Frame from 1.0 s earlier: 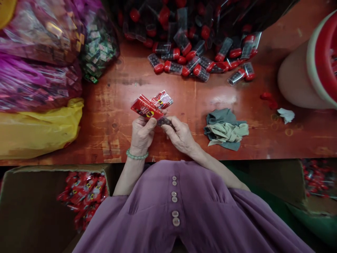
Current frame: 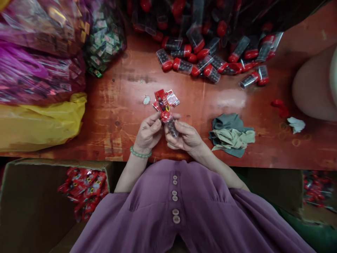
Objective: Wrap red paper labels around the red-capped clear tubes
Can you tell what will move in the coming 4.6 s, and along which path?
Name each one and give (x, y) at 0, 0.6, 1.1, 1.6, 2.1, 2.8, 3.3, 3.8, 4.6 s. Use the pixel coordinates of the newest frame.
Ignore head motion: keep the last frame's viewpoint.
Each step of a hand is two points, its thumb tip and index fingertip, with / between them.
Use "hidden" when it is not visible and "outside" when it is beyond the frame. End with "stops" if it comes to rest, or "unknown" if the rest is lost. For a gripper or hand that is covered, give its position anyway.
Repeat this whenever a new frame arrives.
red printed label sleeve: (163, 105) (158, 107) (157, 108) (151, 106) (153, 104) (156, 110) (158, 110) (154, 102) (149, 102)
red-capped clear tube: (171, 126) (165, 125) (165, 124) (164, 120) (165, 117) (170, 120) (172, 120) (169, 115) (163, 114)
left hand: (160, 121)/(170, 113) (164, 117)/(163, 112) (166, 115)/(166, 115) (162, 109)/(162, 110) (161, 110)/(163, 111) (167, 116)/(165, 115) (169, 115)/(172, 111) (164, 108)/(165, 107) (160, 107)/(162, 108)
right hand: (170, 120)/(164, 132) (167, 127)/(164, 112) (166, 126)/(165, 115) (165, 125)/(159, 113) (167, 119)/(164, 111) (171, 126)/(167, 115) (173, 123)/(170, 124) (169, 120)/(165, 112) (162, 119)/(160, 115)

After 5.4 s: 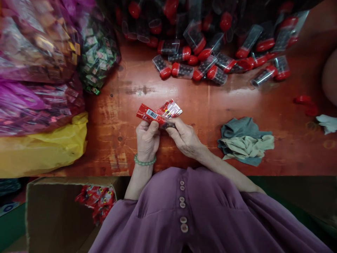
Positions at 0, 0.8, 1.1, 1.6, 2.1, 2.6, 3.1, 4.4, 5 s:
red printed label sleeve: (151, 116) (149, 113) (147, 116) (152, 111) (152, 115) (151, 118) (156, 121) (154, 121) (161, 126)
red-capped clear tube: (167, 124) (166, 124) (165, 124) (168, 123) (167, 123) (167, 125) (174, 126) (179, 129) (181, 136)
left hand: (157, 122)/(158, 121) (161, 122)/(159, 119) (160, 121)/(157, 118) (164, 119)/(165, 114) (162, 123)/(161, 118) (152, 111)/(158, 114) (163, 119)/(165, 120) (157, 115)/(160, 116) (163, 121)/(163, 122)
right hand: (166, 129)/(164, 127) (162, 130)/(163, 125) (159, 130)/(158, 127) (162, 126)/(159, 124) (163, 130)/(161, 126) (165, 132)/(168, 134) (165, 130)/(163, 126) (165, 133)/(174, 129) (172, 130)/(169, 126)

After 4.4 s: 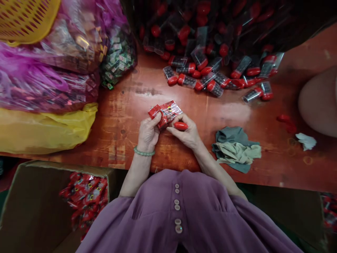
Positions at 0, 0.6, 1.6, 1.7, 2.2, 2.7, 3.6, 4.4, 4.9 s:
red printed label sleeve: (159, 117) (165, 121) (168, 122) (167, 121) (164, 120) (168, 122) (168, 122) (167, 122) (179, 134)
red-capped clear tube: (180, 126) (181, 133) (192, 125) (191, 125) (181, 130) (182, 131) (187, 131) (195, 122) (196, 131)
left hand: (163, 111)/(164, 114) (167, 117)/(167, 118) (168, 115)/(172, 118) (167, 115)/(171, 117) (164, 114)/(168, 113) (170, 119)/(171, 118) (175, 121)/(174, 122) (174, 120)/(174, 119) (191, 139)/(181, 145)
right hand: (167, 128)/(175, 127) (174, 127)/(171, 123) (181, 129)/(187, 119) (185, 128)/(185, 120) (172, 134)/(175, 123) (174, 136)/(173, 120) (179, 134)/(177, 123) (190, 125)/(189, 121) (184, 136)/(190, 132)

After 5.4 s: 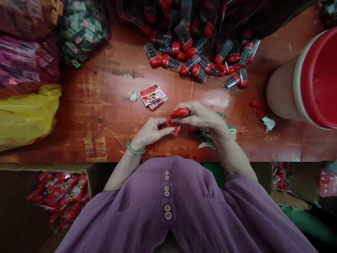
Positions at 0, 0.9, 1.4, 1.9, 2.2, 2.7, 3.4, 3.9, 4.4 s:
red printed label sleeve: (172, 126) (171, 119) (183, 108) (181, 111) (169, 115) (175, 108) (169, 104) (166, 106) (169, 116)
red-capped clear tube: (181, 113) (186, 107) (205, 96) (203, 101) (191, 112) (200, 108) (179, 114) (177, 115) (191, 114)
left hand: (176, 130)/(177, 129) (180, 123)/(174, 126) (152, 122)/(154, 132) (166, 145)/(160, 153) (171, 119)/(163, 109) (132, 107)/(137, 112) (170, 108)/(170, 102) (168, 109)/(169, 102) (165, 120)/(169, 116)
right hand: (174, 122)/(177, 122) (174, 111)/(185, 114) (184, 100)/(196, 107) (185, 102)/(192, 108) (175, 108)/(183, 116) (181, 103)/(184, 111) (175, 103)/(172, 104) (173, 108)/(171, 109) (183, 120)/(182, 111)

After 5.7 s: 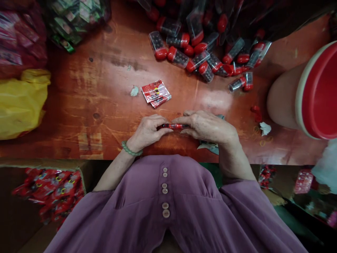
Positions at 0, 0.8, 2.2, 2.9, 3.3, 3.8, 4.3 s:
red printed label sleeve: (166, 126) (167, 126) (164, 110) (158, 108) (158, 105) (163, 108) (165, 115)
red-capped clear tube: (182, 127) (181, 126) (175, 121) (170, 119) (169, 114) (168, 112) (167, 117)
left hand: (173, 130)/(172, 128) (173, 130)/(172, 129) (175, 115)/(171, 116) (174, 113)/(171, 111) (168, 107)/(170, 107) (168, 108)/(171, 109) (175, 118)/(176, 118)
right hand: (182, 129)/(171, 124) (181, 130)/(172, 125) (181, 115)/(173, 112) (174, 124)/(171, 120) (171, 120)/(169, 115) (172, 116)/(173, 113) (174, 126)/(178, 123)

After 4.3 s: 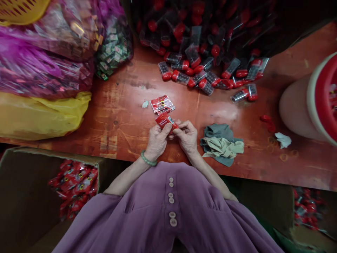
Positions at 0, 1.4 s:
left hand: (173, 122)/(176, 124) (142, 150)/(137, 132)
right hand: (173, 130)/(179, 129) (219, 145)/(212, 139)

